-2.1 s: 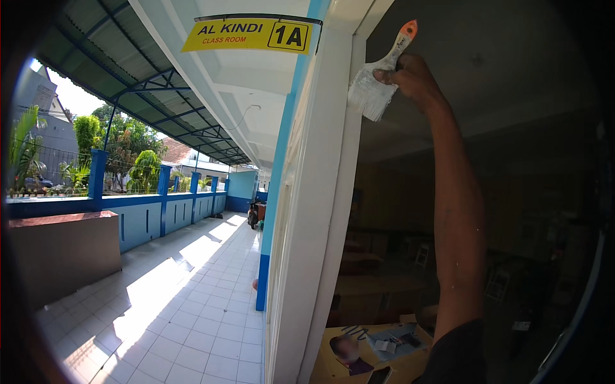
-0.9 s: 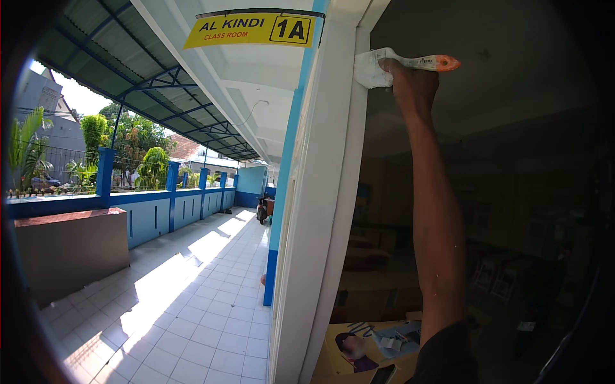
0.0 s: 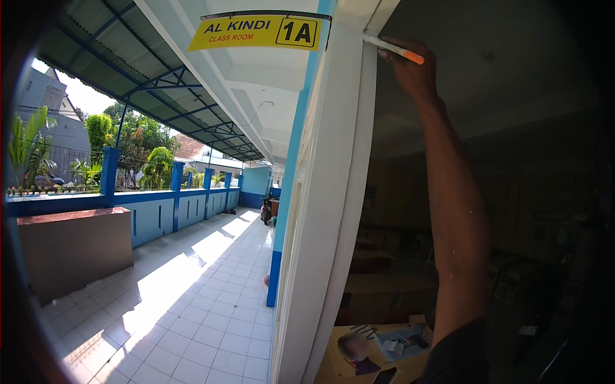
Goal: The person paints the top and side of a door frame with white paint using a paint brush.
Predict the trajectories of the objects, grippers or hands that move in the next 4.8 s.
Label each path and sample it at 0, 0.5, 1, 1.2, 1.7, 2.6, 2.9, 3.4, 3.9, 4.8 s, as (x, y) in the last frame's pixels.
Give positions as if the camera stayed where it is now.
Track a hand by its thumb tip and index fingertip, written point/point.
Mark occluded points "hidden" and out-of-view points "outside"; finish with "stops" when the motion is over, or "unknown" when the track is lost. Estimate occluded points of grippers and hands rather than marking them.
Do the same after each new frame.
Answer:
white paint brush with orange handle tip: (392, 48) (410, 118) (372, 17) (366, 18) (366, 19) (362, 15) (355, 83) (359, 35) (340, 156) (399, 194)
right hand: (383, 51)/(385, 41) (397, 126)/(396, 114) (358, 20)/(369, 15) (353, 24)/(360, 17) (352, 34)/(358, 26) (349, 28)/(355, 21) (346, 91)/(343, 78) (346, 39)/(357, 39) (336, 160)/(328, 137) (388, 201)/(386, 181)

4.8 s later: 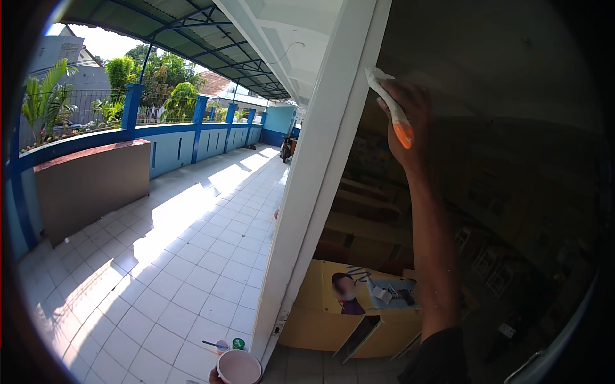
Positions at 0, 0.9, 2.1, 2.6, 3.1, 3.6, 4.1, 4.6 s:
white paint brush with orange handle tip: (390, 103) (308, 358) (317, 351) (312, 313) (293, 305) (282, 315) (263, 310) (261, 307)
orange and white tub of white paint: (238, 369) (288, 371) (291, 368) (272, 362) (229, 370) stops
left hand: (216, 367)/(232, 357) (262, 366)/(284, 359) (267, 362)/(287, 356) (249, 359)/(266, 353) (207, 361)/(227, 357) (200, 360)/(223, 356) stops
right hand: (381, 109)/(378, 88) (303, 367)/(303, 355) (318, 352)/(315, 345) (304, 317)/(308, 309) (287, 306)/(285, 298) (281, 316)/(276, 307) (268, 307)/(262, 299) (263, 316)/(252, 308)

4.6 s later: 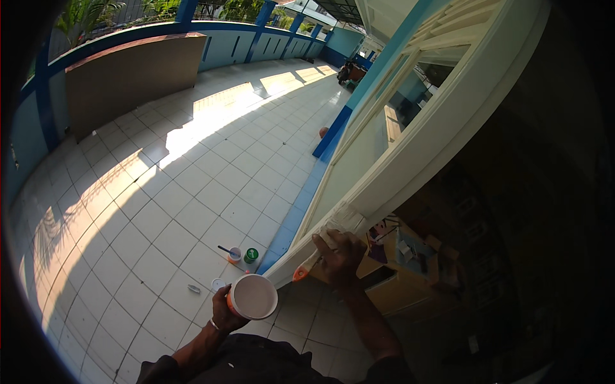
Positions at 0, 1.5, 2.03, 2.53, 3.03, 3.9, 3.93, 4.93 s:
white paint brush with orange handle tip: (327, 240) (372, 254) (332, 277) (359, 259) (313, 285) (311, 283) (306, 286) (322, 279)
orange and white tub of white paint: (252, 298) (258, 309) (262, 312) (263, 311) (245, 309) (230, 305) (231, 305) (235, 295)
left hand: (228, 286)/(252, 282) (230, 301)/(253, 293) (236, 306)/(258, 298) (237, 305)/(258, 296) (223, 299)/(243, 293) (218, 292)/(236, 294) (220, 292)/(236, 294) (224, 289)/(236, 292)
right hand: (324, 250)/(317, 239) (364, 253)/(366, 246) (330, 284)/(325, 278) (349, 265)/(352, 260) (311, 290)/(308, 282) (310, 283)/(316, 286) (305, 286)/(310, 289) (316, 272)/(322, 271)

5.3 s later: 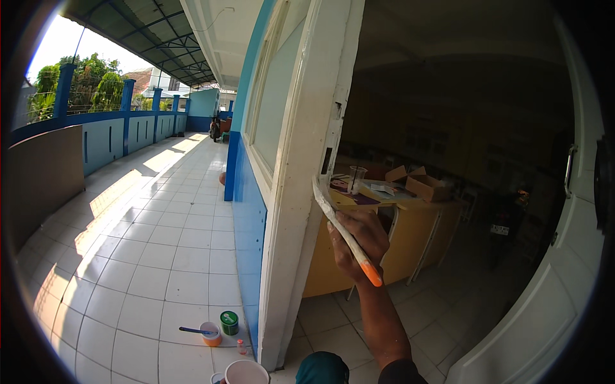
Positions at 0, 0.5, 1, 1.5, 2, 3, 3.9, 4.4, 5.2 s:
white paint brush with orange handle tip: (341, 228) (386, 113) (350, 251) (397, 54) (340, 230) (300, 284) (289, 313) (287, 355) (291, 368)
orange and white tub of white paint: (246, 374) (242, 369) (239, 364) (245, 364) (242, 367) (251, 371) (256, 371) (277, 371) (284, 379)
right hand: (335, 225)/(340, 217) (370, 116)/(381, 105) (342, 257)/(340, 242) (378, 58)/(383, 47) (328, 243)/(325, 227) (297, 289)/(289, 280) (288, 310)/(278, 301) (281, 363)/(275, 352) (285, 374)/(281, 366)

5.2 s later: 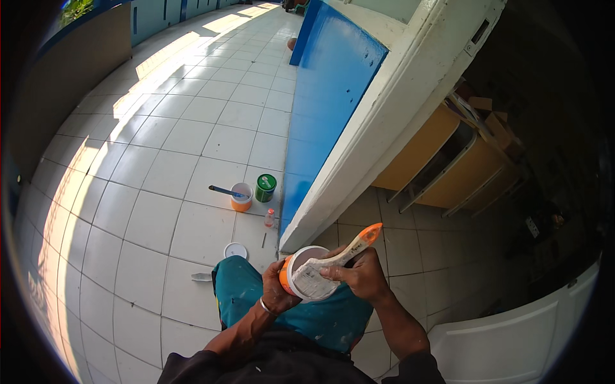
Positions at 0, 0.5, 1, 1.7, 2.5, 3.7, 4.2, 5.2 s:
white paint brush with orange handle tip: (332, 266) (349, 250) (371, 237) (450, 150) hidden hidden outside (484, 107)
orange and white tub of white paint: (309, 274) (304, 269) (308, 254) (271, 240) (256, 233) (261, 232) (256, 233) (243, 238)
left hand: (284, 260)/(308, 256) (278, 256)/(301, 252) (279, 240)/(304, 235) (242, 237)/(268, 224) (231, 233)/(254, 218) (232, 231)/(256, 217) (228, 232)/(253, 219) (217, 237)/(243, 217)
right hand: (323, 273)/(321, 260) (338, 255)/(344, 245) (374, 236)/(378, 228) (439, 142)/(447, 131) unknown

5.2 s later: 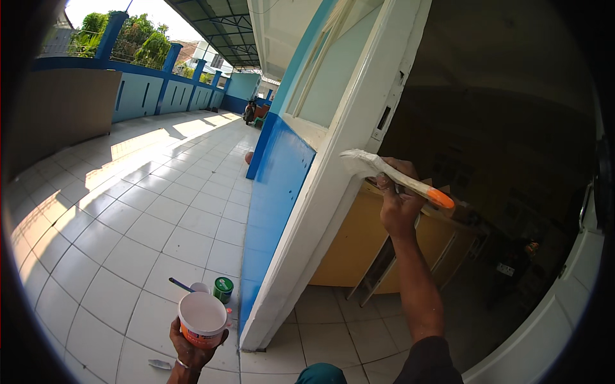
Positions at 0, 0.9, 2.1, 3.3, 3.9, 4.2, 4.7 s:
white paint brush with orange handle tip: (392, 174) (314, 243) (276, 325) (250, 328) (230, 340) (228, 337) (273, 317)
orange and white tub of white paint: (202, 320) (199, 319) (186, 310) (211, 344) (220, 349) stops
left hand: (177, 315)/(202, 301) (169, 316)/(196, 303) (157, 309)/(184, 296) (185, 337)/(206, 329) (194, 340)/(217, 336) stops
right hand: (379, 174)/(383, 163) (311, 248)/(305, 236) (280, 325)/(269, 319) (248, 335)/(244, 318) (224, 352)/(217, 337) (222, 346)/(218, 335) (278, 317)/(278, 306)

